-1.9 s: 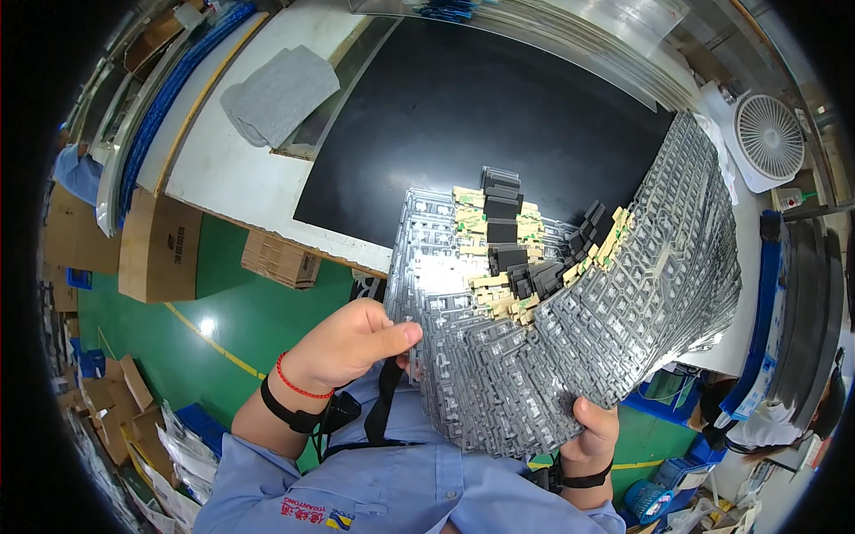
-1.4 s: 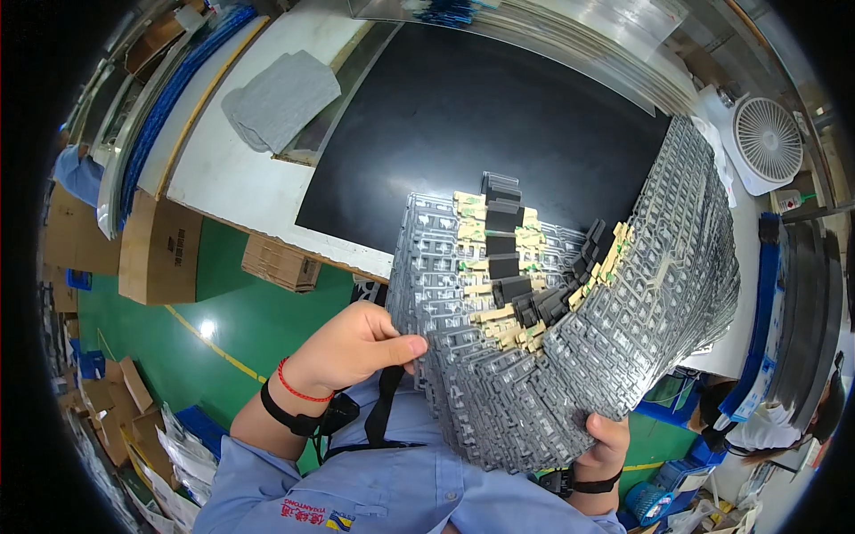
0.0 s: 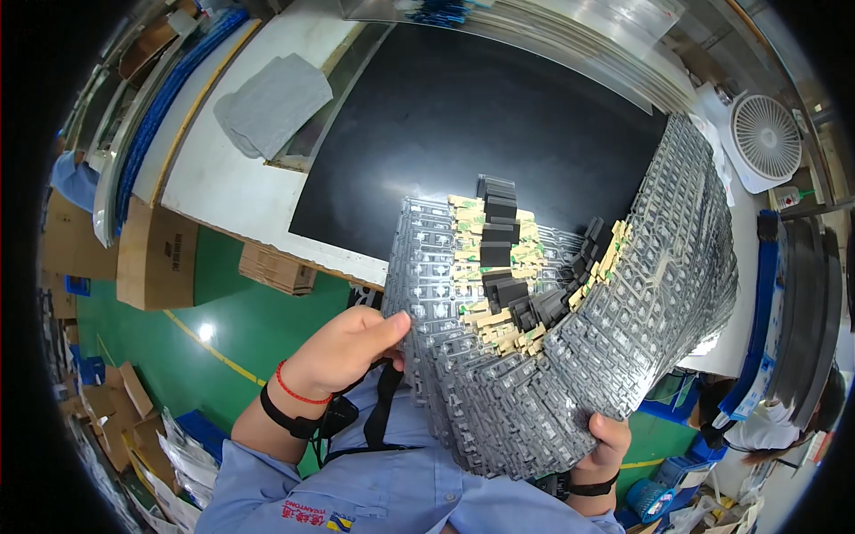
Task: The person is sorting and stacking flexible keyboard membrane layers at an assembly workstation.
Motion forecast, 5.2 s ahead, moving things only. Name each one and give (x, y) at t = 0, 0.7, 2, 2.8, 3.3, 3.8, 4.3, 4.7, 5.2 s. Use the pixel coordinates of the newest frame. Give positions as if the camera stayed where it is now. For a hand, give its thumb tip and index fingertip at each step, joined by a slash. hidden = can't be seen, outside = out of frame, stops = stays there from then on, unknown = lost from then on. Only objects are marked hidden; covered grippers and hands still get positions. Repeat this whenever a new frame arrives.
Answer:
left hand: (408, 322)/(417, 349) (416, 350)/(421, 360) (401, 303)/(416, 338) (410, 329)/(418, 348) (414, 335)/(419, 354) (406, 298)/(421, 321) (406, 325)/(410, 350) (414, 338)/(423, 347) (410, 336)/(421, 344)
right hand: (596, 419)/(594, 359) (607, 424)/(605, 361) (605, 411)/(602, 356) (610, 413)/(609, 360) (609, 409)/(607, 356) (608, 404)/(604, 355) (608, 399)/(605, 352) (620, 407)/(617, 358) (607, 408)/(605, 356)

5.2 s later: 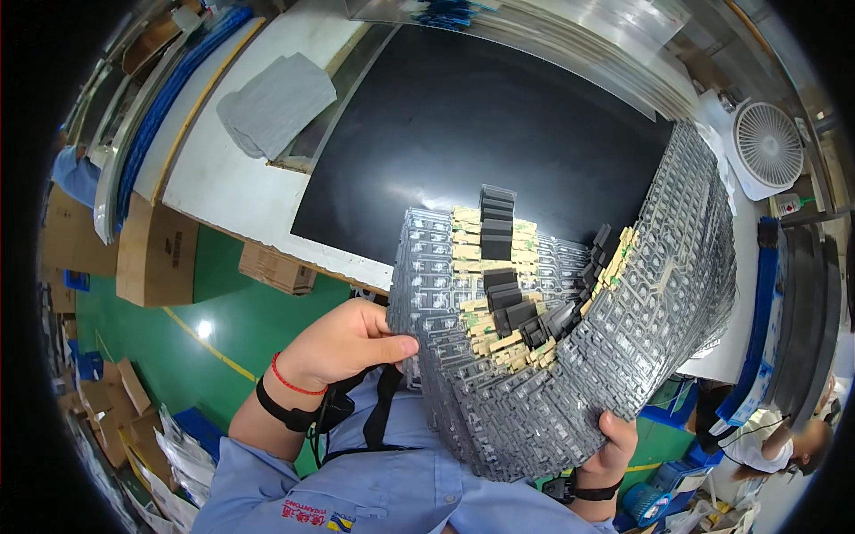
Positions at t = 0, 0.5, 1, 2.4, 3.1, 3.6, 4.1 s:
left hand: (413, 342)/(423, 349) (421, 362)/(440, 343) (394, 299)/(414, 335) (416, 355)/(422, 363) (411, 350)/(420, 362) (414, 361)/(423, 358) (415, 362)/(423, 363)
right hand: (606, 414)/(604, 363) (615, 420)/(612, 369) (592, 404)/(585, 354) (615, 422)/(607, 375) (616, 422)/(610, 373) (613, 423)/(601, 379) (613, 422)/(608, 371)

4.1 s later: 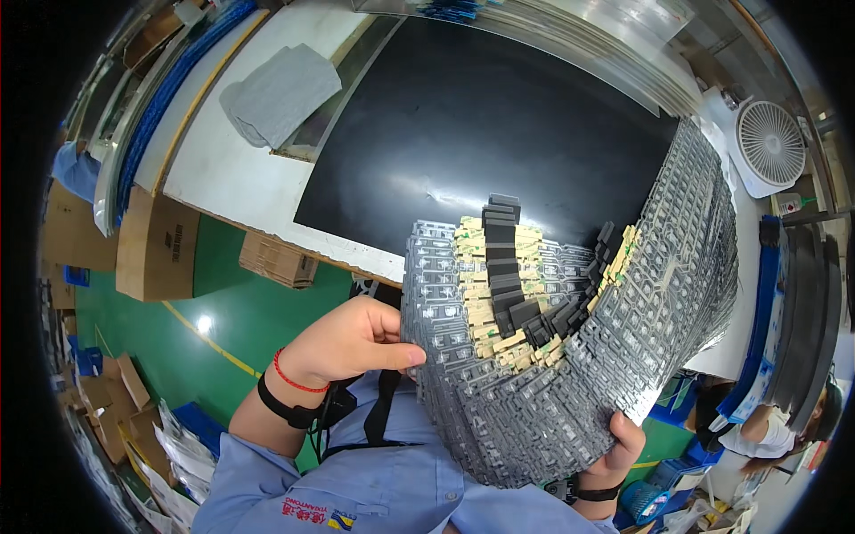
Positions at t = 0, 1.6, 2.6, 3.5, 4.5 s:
stack of gray keyboard membrane sheets: (596, 335) (597, 329) (596, 293) (597, 303) (601, 313)
left hand: (420, 355)/(428, 356) (419, 358)/(415, 364) (454, 364)/(465, 303) (478, 366)/(491, 320) (476, 376)/(485, 325)
right hand: (617, 417)/(611, 366) (612, 407)/(601, 365) (717, 358)/(699, 311) (729, 212)/(715, 210) (750, 328)/(749, 311)

